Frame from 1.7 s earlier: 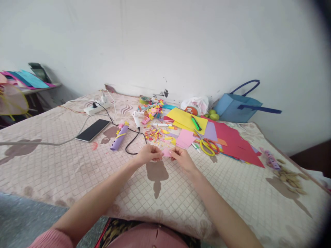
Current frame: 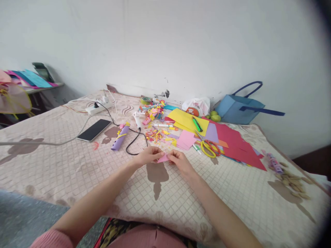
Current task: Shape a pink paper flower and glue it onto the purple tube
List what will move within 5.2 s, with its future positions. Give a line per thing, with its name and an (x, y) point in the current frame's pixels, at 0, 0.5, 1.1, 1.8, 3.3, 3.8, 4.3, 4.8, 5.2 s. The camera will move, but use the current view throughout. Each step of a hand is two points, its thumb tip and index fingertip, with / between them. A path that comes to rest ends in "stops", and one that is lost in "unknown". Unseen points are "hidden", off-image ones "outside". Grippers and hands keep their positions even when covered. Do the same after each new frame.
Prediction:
small folded pink paper: (163, 158) (165, 157) (166, 153) (168, 151) (166, 155) (165, 155) (166, 157) stops
left hand: (166, 155)/(163, 159) (166, 153)/(163, 154) (166, 151)/(162, 153) (166, 151)/(163, 153) (164, 151)/(162, 152) (164, 151)/(163, 153) (166, 153)/(163, 154) (167, 154)/(163, 155) (166, 154)/(167, 149)
right hand: (167, 155)/(169, 159) (165, 157)/(167, 158) (167, 154)/(168, 153) (169, 154)/(170, 153) (170, 154)/(168, 152) (169, 154)/(167, 153) (168, 153)/(167, 155) (167, 153)/(167, 156) (168, 154)/(171, 158)

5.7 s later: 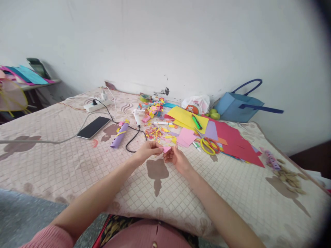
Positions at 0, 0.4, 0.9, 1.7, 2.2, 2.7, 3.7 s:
small folded pink paper: (167, 149) (165, 153) (166, 152) (165, 153) (162, 150) (172, 142) (171, 144)
yellow and red handled scissors: (206, 142) (206, 142) (206, 142) (206, 142) (204, 141) (200, 141) (190, 139)
left hand: (165, 150)/(163, 151) (166, 153)/(164, 154) (166, 150)/(163, 152) (166, 150)/(162, 153) (165, 148)/(161, 151) (174, 139)/(169, 143) (174, 143)/(170, 146)
right hand: (175, 145)/(167, 154) (167, 151)/(168, 154) (169, 149)/(168, 154) (167, 151)/(168, 155) (200, 140)/(203, 141) unknown

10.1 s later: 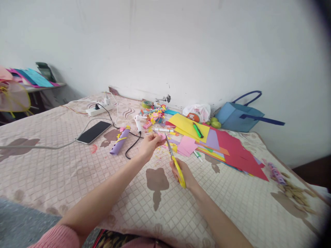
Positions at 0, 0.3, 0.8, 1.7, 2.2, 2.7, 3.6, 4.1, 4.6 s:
small folded pink paper: (162, 138) (163, 140) (173, 155) (172, 157) (170, 156) (170, 156) (170, 160) stops
yellow and red handled scissors: (174, 161) (180, 155) (192, 150) (186, 152) (187, 152) (200, 146) (209, 158) stops
left hand: (163, 136)/(160, 139) (167, 140)/(163, 143) (176, 155)/(171, 156) (176, 154)/(171, 156) (173, 156)/(171, 156) (173, 155)/(169, 157) (174, 156)/(169, 158) (174, 159)/(170, 161) (174, 159)/(170, 161)
right hand: (169, 162)/(172, 168) (176, 155)/(177, 164) (178, 155)/(182, 157) (173, 159)/(179, 158) (176, 157)/(179, 158) (193, 150)/(195, 150) (174, 166)/(171, 159) (179, 163)/(173, 161) (178, 165)/(172, 163)

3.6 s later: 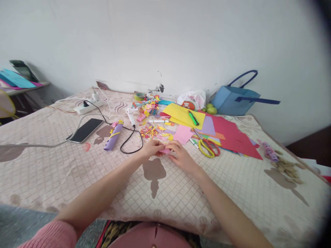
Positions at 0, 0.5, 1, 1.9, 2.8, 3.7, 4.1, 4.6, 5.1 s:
left hand: (168, 146)/(165, 149) (169, 148)/(165, 151) (169, 149)/(165, 151) (169, 149)/(166, 151) (170, 153)/(168, 151) stops
right hand: (170, 155)/(165, 149) (174, 152)/(168, 150) (173, 154)/(167, 153) (172, 154)/(167, 152) (169, 150)/(170, 151) (169, 150)/(170, 151) (168, 151)/(171, 151) stops

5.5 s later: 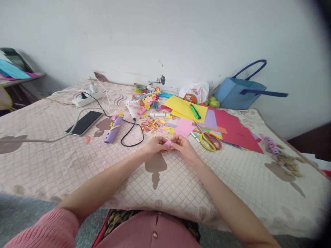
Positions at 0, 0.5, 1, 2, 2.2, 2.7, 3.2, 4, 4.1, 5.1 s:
left hand: (173, 148)/(170, 145) (174, 147)/(171, 145) (172, 147)/(169, 140) (171, 139)/(168, 141) (171, 139)/(168, 141) (171, 142)/(168, 140) (169, 140)/(170, 135) (168, 144)/(171, 141) (169, 145)/(172, 142) (170, 142)/(168, 142)

